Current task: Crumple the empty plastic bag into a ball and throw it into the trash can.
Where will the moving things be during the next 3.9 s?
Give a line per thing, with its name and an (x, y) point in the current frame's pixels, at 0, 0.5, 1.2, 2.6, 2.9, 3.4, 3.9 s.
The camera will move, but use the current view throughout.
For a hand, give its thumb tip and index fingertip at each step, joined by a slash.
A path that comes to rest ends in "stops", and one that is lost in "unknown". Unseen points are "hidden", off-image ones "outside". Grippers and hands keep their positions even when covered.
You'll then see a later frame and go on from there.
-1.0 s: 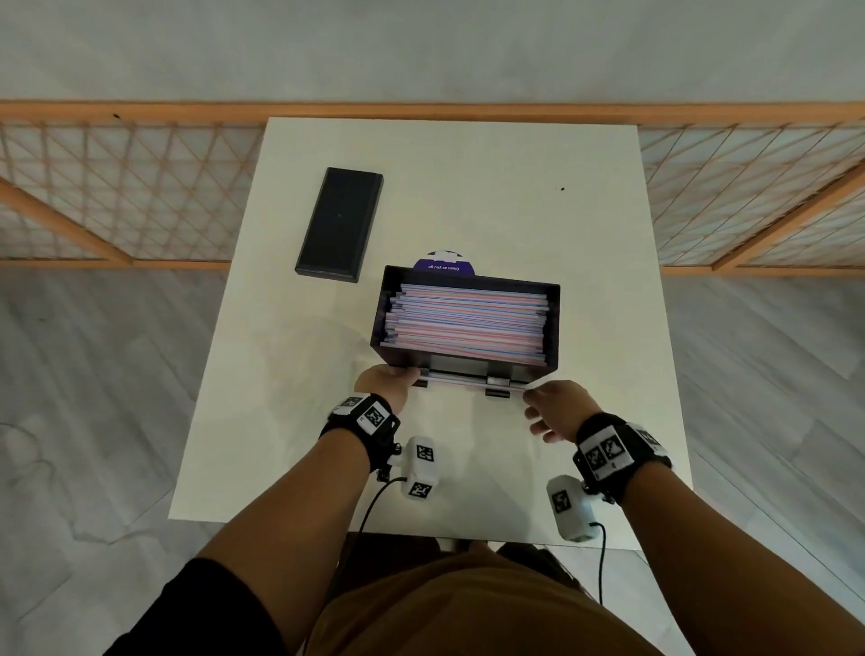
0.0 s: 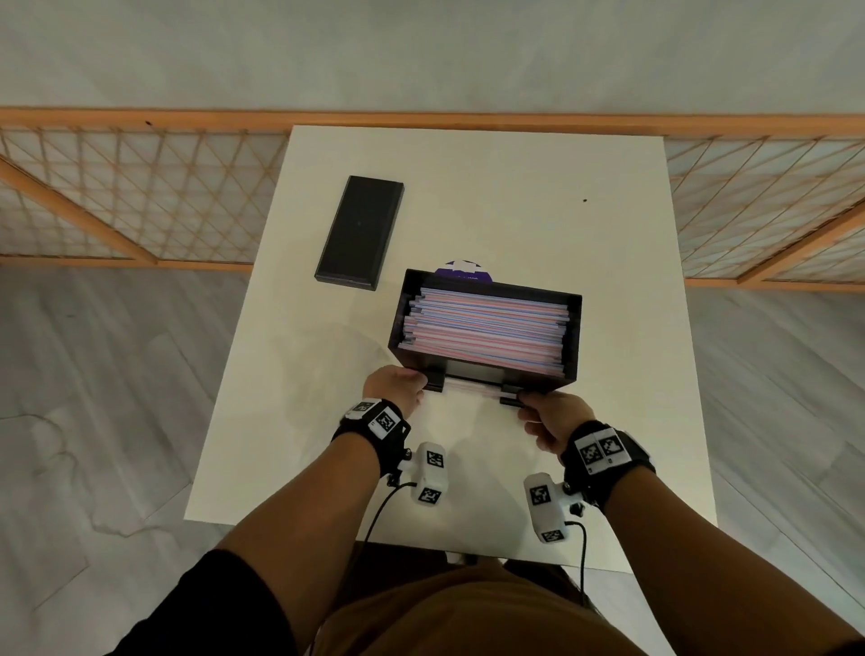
pink striped straw: (472, 388) (472, 392) (483, 425) hidden hidden hidden hidden
left hand: (423, 381)/(424, 385) (461, 402)/(453, 408) (495, 434)/(495, 439) (486, 309)/(457, 319) (454, 319)/(440, 323) (370, 325)/(363, 308) (388, 449)/(356, 398)
right hand: (521, 398)/(524, 405) (518, 397)/(524, 403) (539, 405)/(541, 413) (514, 324)/(496, 314) (518, 331)/(508, 331) (519, 397)/(498, 375) (534, 491)/(526, 457)

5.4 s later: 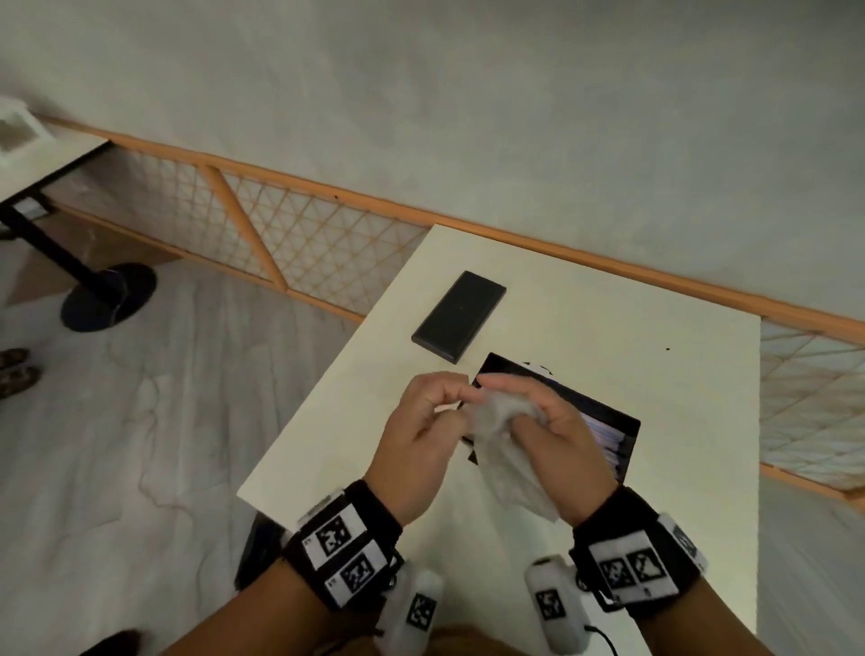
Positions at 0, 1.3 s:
clear plastic bag: (508, 453) (244, 507)
left hand: (466, 413)/(476, 398) (231, 490)/(225, 492)
right hand: (513, 417)/(487, 377) (305, 482)/(319, 476)

